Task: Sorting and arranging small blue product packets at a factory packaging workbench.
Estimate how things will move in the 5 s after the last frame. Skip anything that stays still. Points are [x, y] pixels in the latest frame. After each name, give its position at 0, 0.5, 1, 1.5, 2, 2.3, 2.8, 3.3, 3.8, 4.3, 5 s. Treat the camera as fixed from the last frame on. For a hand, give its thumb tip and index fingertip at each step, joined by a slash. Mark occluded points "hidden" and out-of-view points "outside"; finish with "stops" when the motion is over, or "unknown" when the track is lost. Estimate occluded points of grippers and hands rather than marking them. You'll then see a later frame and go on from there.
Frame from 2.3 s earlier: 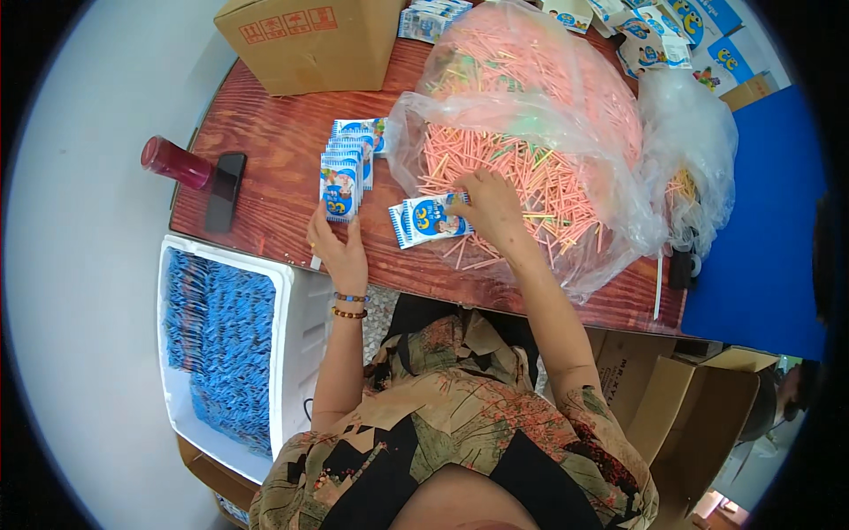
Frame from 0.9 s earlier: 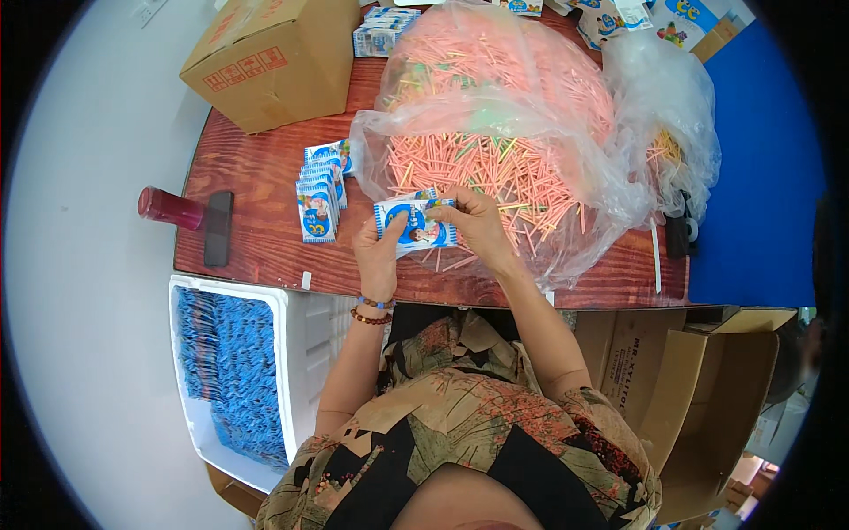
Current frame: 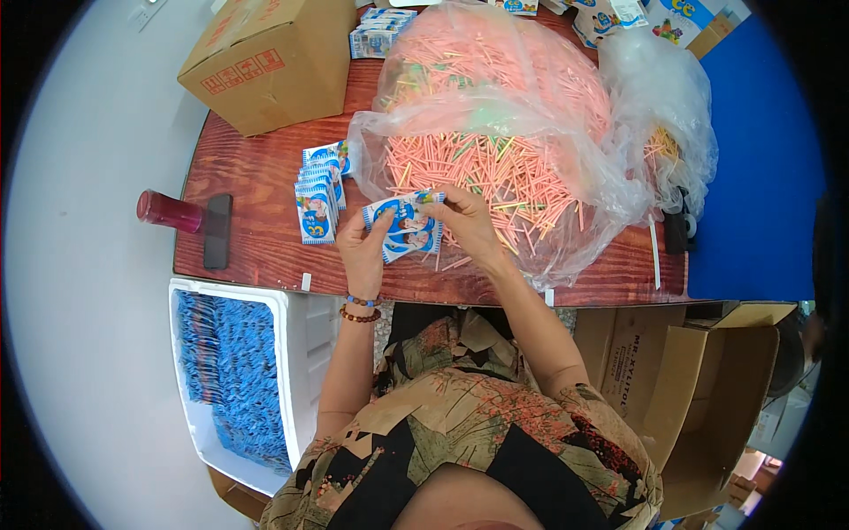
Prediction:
blue and white candy packet: [403, 216] [429, 238] [430, 240] [441, 241] [436, 240] [434, 240] [441, 241] [433, 247] [428, 242] [409, 232] [407, 234]
left hand: [390, 216]/[389, 204] [412, 235]/[415, 226] [405, 230]/[415, 225] [412, 234]/[426, 231] [423, 235]/[428, 228] [418, 234]/[421, 224] [416, 236]/[428, 233] [411, 233]/[426, 232] [402, 232]/[419, 238] [373, 233]/[392, 241] [375, 238]/[391, 239]
right hand: [426, 208]/[421, 207] [446, 234]/[444, 236] [478, 225]/[468, 231] [455, 240]/[444, 238] [459, 243]/[449, 239] [465, 245]/[456, 242] [452, 255]/[442, 242] [455, 267]/[447, 253] [453, 255]/[446, 243] [493, 234]/[500, 209] [486, 229]/[487, 219]

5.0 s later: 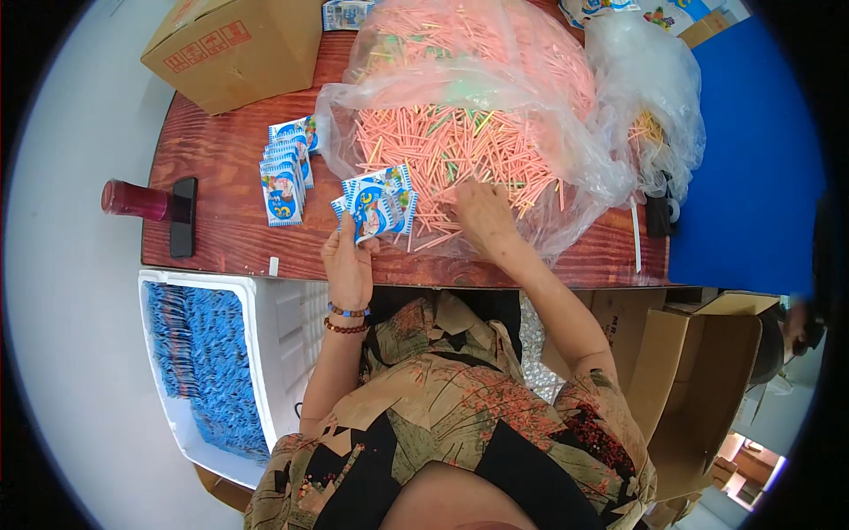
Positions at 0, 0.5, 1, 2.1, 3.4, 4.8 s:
blue and white candy packet: [378, 213] [380, 213] [383, 214] [412, 204] [399, 216] [278, 207]
blue and white candy packet: [377, 183] [377, 183] [377, 183] [377, 183] [377, 183] [379, 200]
bunch of pink candy sticks: hidden [482, 188] [472, 207] [463, 194] hidden hidden
left hand: [344, 218]/[361, 218] [350, 214]/[369, 220] [358, 213]/[375, 216] [384, 201]/[402, 205] [384, 211]/[380, 189] [365, 209]/[348, 198]
right hand: [461, 208]/[462, 197] [480, 174]/[466, 170] [463, 197]/[460, 190] [471, 187]/[468, 182] [413, 189]/[414, 196] [404, 199]/[410, 184]

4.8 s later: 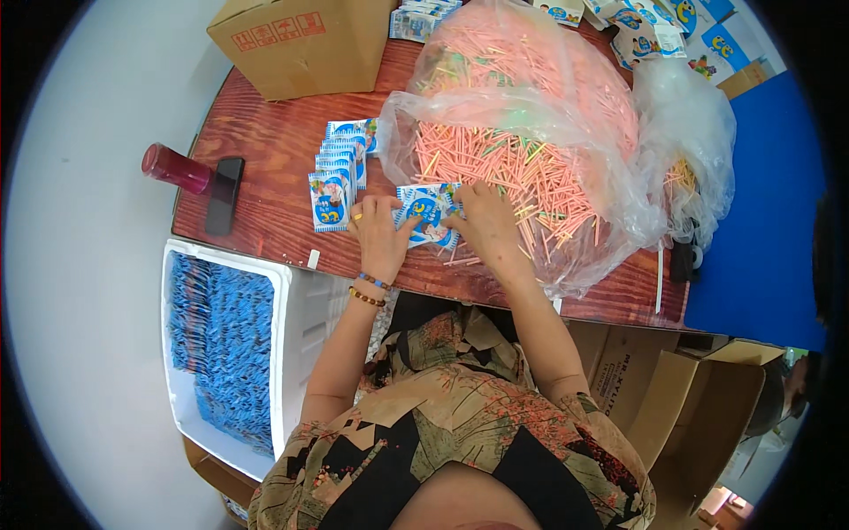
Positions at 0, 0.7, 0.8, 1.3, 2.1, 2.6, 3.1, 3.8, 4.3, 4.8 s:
blue and white candy packet: [428, 211] [430, 224] [431, 226] [436, 232] [442, 234] [420, 226] stops
bunch of pink candy sticks: hidden hidden hidden hidden hidden hidden hidden [500, 166] [477, 191] [486, 192]
left hand: [412, 217]/[398, 204] [423, 213]/[427, 208] [425, 216]/[429, 210] [418, 218]/[426, 213] [419, 220]/[431, 215] [393, 216]/[410, 219] [388, 216]/[404, 219] [392, 215]/[408, 216] stops
right hand: [453, 213]/[460, 200] [455, 219]/[454, 216] [456, 222]/[456, 222] [468, 227]/[473, 234] [457, 259]/[453, 238] [517, 193]/[516, 181] [484, 177]/[475, 168] [500, 159]/[495, 157] [473, 193]/[474, 183] [483, 193]/[484, 186]

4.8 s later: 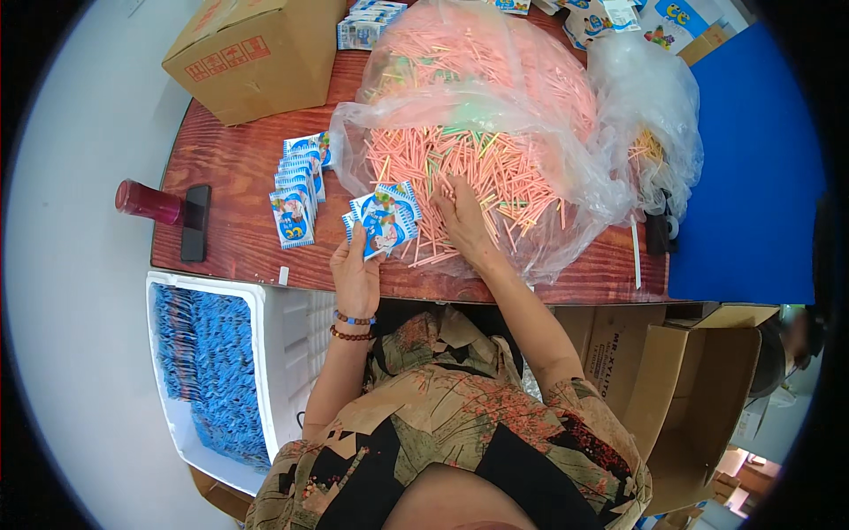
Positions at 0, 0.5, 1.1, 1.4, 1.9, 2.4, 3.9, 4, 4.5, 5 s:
blue and white candy packet: [385, 229] [405, 224] [420, 221] [415, 222] [414, 219] [388, 217] [400, 220] [398, 218] [392, 207] [385, 204]
bunch of pink candy sticks: [443, 189] [475, 181] [478, 199] [467, 203] [449, 205] hidden hidden hidden hidden hidden
left hand: [356, 226]/[370, 225] [376, 216]/[386, 212] [390, 214]/[404, 214] [392, 214]/[405, 210] [386, 214]/[399, 207] [357, 217]/[379, 207] [366, 214]/[389, 199] [366, 213]/[386, 198] [359, 209]/[380, 193] [337, 219]/[330, 199]
right hand: [441, 191]/[441, 184] [480, 166]/[470, 169] [490, 187]/[479, 183] [467, 194]/[454, 188] [483, 189]/[462, 187] [472, 207]/[475, 205] [432, 203]/[424, 198] [432, 201]/[422, 191] [426, 208]/[417, 197] [412, 207]/[408, 199]

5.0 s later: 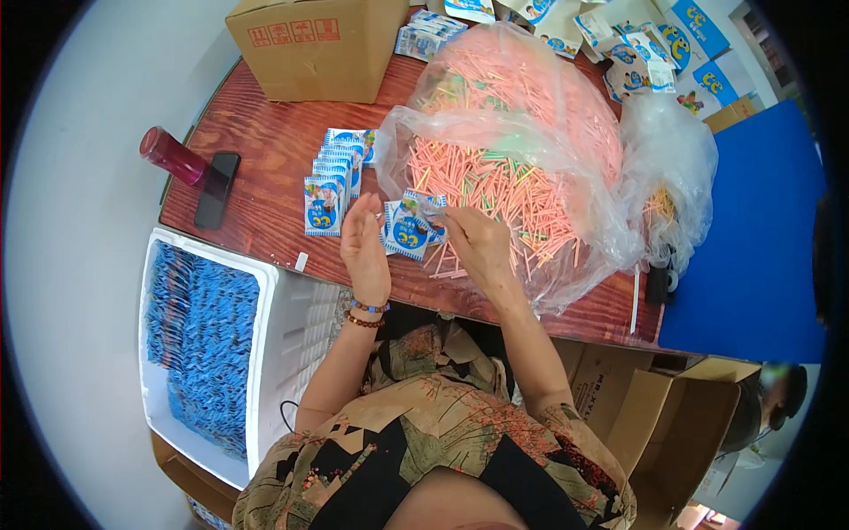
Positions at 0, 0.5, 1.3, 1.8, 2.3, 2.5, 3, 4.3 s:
blue and white candy packet: [423, 209] [413, 215] [327, 213] stops
blue and white candy packet: [410, 232] [410, 232] [410, 232] [420, 219] [435, 216] [436, 211] [454, 234] [460, 239]
left hand: [370, 213]/[366, 193] [411, 227]/[413, 211] [332, 232]/[300, 211] [401, 243]/[390, 228] [401, 230]/[389, 218] [410, 226]/[403, 215] [417, 228]/[421, 221] [399, 226]/[413, 227]
right hand: [447, 218]/[445, 209] [439, 208]/[429, 207] [359, 195]/[360, 198] [482, 224]/[483, 216] [443, 203]/[444, 191] [444, 216]/[446, 216] [454, 239]/[461, 249] [478, 257]/[472, 246]

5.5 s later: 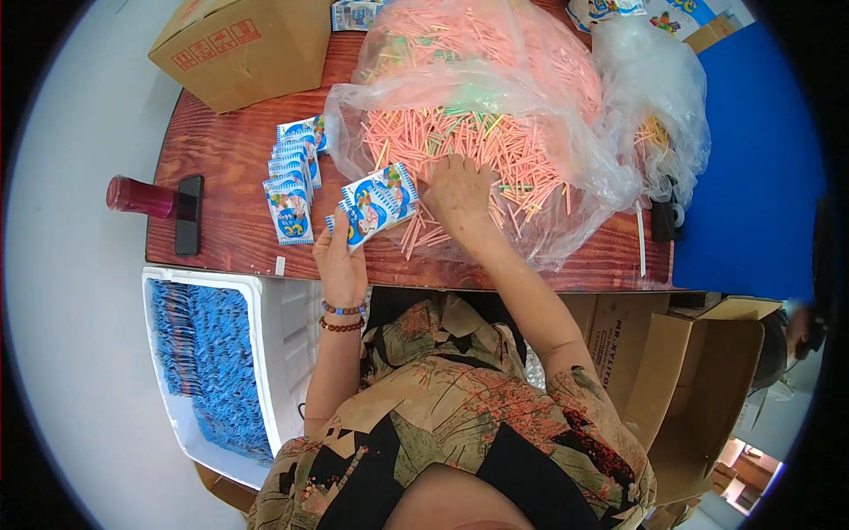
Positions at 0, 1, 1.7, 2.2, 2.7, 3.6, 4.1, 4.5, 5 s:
blue and white candy packet: [371, 212] [371, 214] [375, 214] [411, 211] [422, 209] [413, 207] [409, 197] [359, 214] [295, 220]
bunch of pink candy sticks: hidden [478, 166] [467, 186] [491, 175] [486, 179] hidden hidden hidden hidden
left hand: [337, 214]/[348, 210] [341, 215]/[357, 209] [350, 210]/[363, 206] [379, 203]/[394, 197] [393, 201]/[403, 192] [377, 200]/[398, 186] [373, 203]/[389, 183] [359, 224]/[358, 211] [302, 242]/[277, 230]
right hand: [434, 185]/[446, 170] [467, 171]/[467, 172] [454, 194]/[451, 182] [494, 165]/[490, 159] [485, 170]/[477, 167] [447, 184]/[432, 151] [434, 188]/[431, 184] [374, 199]/[372, 201] [311, 200]/[320, 191]

